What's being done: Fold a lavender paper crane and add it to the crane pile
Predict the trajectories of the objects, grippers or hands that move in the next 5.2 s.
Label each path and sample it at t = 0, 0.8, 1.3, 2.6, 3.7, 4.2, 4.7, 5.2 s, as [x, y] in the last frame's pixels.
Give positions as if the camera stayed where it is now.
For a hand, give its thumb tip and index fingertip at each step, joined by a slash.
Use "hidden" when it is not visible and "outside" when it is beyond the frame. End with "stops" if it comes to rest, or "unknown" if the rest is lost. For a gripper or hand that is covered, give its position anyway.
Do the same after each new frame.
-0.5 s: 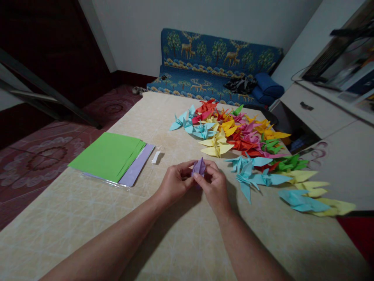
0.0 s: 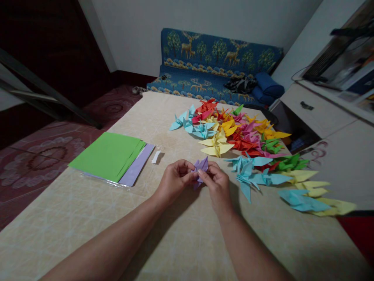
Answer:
lavender paper crane: [201, 169] [198, 168] [199, 167] [193, 167] [197, 172] stops
left hand: [202, 172]/[194, 171] [200, 174]/[195, 168] [199, 175]/[199, 171] [194, 164]/[188, 158] [201, 173]/[198, 171] [199, 172]/[197, 173] [197, 174]/[196, 175] [195, 177]/[202, 170]
right hand: [200, 171]/[198, 171] [199, 173]/[197, 173] [199, 171]/[197, 171] [196, 174]/[190, 173] [203, 172]/[198, 170] [203, 171]/[196, 170] [201, 172]/[195, 172] [201, 172]/[201, 173]

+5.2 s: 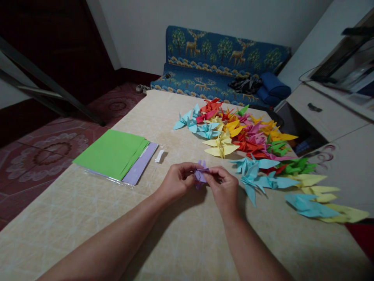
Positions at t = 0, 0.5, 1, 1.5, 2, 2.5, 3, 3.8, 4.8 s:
lavender paper crane: [201, 173] [200, 176] [199, 178] [197, 179] [197, 171] [199, 172] [202, 171] [206, 169] [194, 160]
left hand: [200, 178]/[207, 171] [203, 174]/[203, 173] [199, 173]/[198, 174] [198, 175]/[198, 177] [200, 175]/[192, 163] [204, 177]/[194, 163] [204, 171]/[200, 169] [204, 170]/[197, 172] [195, 169]/[194, 164]
right hand: [205, 173]/[205, 173] [203, 175]/[203, 175] [204, 176]/[201, 174] [206, 177]/[196, 176] [206, 171]/[204, 167] [203, 175]/[205, 176] [202, 173]/[207, 177] [204, 170]/[204, 174] [205, 172]/[205, 174]

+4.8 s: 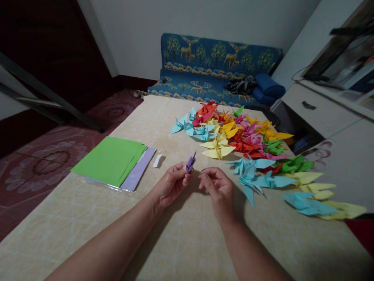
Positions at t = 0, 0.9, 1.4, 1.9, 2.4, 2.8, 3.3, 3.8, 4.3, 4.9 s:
lavender paper crane: [191, 163] [202, 172] [204, 173] [204, 174] [205, 174] [206, 175] [204, 172] [201, 171] [199, 170] [198, 169]
left hand: [192, 173]/[191, 167] [195, 173]/[194, 177] [200, 175]/[196, 181] [199, 177]/[196, 183] [199, 178]/[197, 184] [202, 177]/[199, 184] [200, 172]/[196, 180] [200, 172]/[193, 178] [198, 171]/[191, 176] [197, 170]/[190, 176]
right hand: [202, 174]/[202, 177] [201, 174]/[202, 174] [205, 172]/[204, 176] [202, 173]/[202, 176] [202, 173]/[203, 179] [204, 173]/[205, 179] [201, 173]/[202, 179] [204, 172]/[206, 175] [208, 172]/[204, 171] [204, 171]/[206, 168]

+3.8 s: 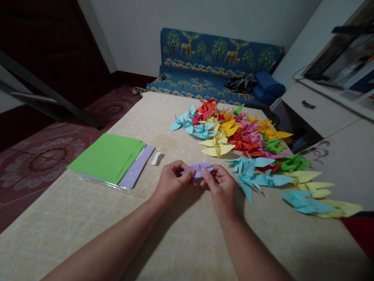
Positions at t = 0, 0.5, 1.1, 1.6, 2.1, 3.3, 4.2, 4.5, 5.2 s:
lavender paper crane: [200, 169] [198, 168] [197, 167] [196, 167] [199, 170] [190, 176] [195, 174] [197, 174] [201, 173]
right hand: [203, 170]/[205, 173] [207, 170]/[203, 169] [203, 169]/[205, 166] [202, 170]/[205, 166] [207, 168]/[207, 169] [204, 175]/[198, 175] [203, 173]/[203, 177] [204, 172]/[204, 174] [202, 170]/[205, 174]

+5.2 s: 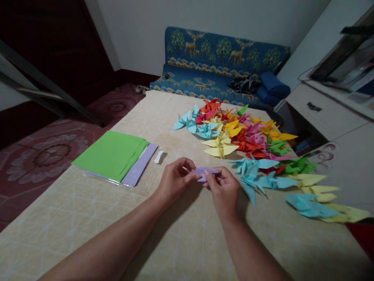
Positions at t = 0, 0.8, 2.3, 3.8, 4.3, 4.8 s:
lavender paper crane: [204, 173] [206, 172] [201, 167] [200, 173] [201, 173] [202, 165]
left hand: [203, 175]/[194, 171] [203, 174]/[195, 174] [197, 164]/[193, 167] [187, 170]/[192, 169] [185, 168]/[190, 165] [174, 150]/[176, 148]
right hand: [205, 170]/[208, 174] [208, 169]/[210, 171] [210, 167]/[212, 163] [212, 174]/[209, 172] [214, 172]/[212, 170] [220, 164]/[221, 164]

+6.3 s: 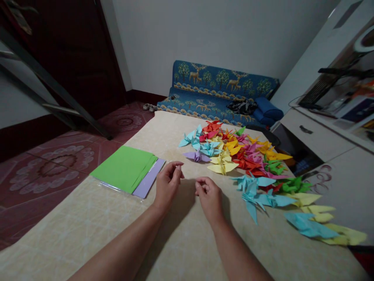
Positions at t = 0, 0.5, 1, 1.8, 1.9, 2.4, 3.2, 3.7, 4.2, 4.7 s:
green paper sheet: [124, 169] [124, 169] [124, 169] [123, 164] [123, 163] [125, 164] [203, 222] [203, 220] [202, 218] [201, 216]
left hand: [181, 166]/[183, 165] [143, 197]/[151, 175] [141, 176]/[137, 173] [142, 171]/[134, 171] [140, 171]/[133, 171] [134, 166]/[133, 173] [180, 243]/[188, 245] [186, 229]/[180, 237] [181, 216]/[172, 225] [180, 213]/[173, 223]
right hand: [196, 184]/[195, 182] [196, 185]/[193, 184] [195, 186]/[193, 185] [195, 186]/[193, 185] [195, 186]/[193, 185] [195, 187]/[193, 185] [229, 247]/[212, 239] [220, 225]/[216, 225] [223, 220]/[223, 215] [223, 219]/[219, 215]

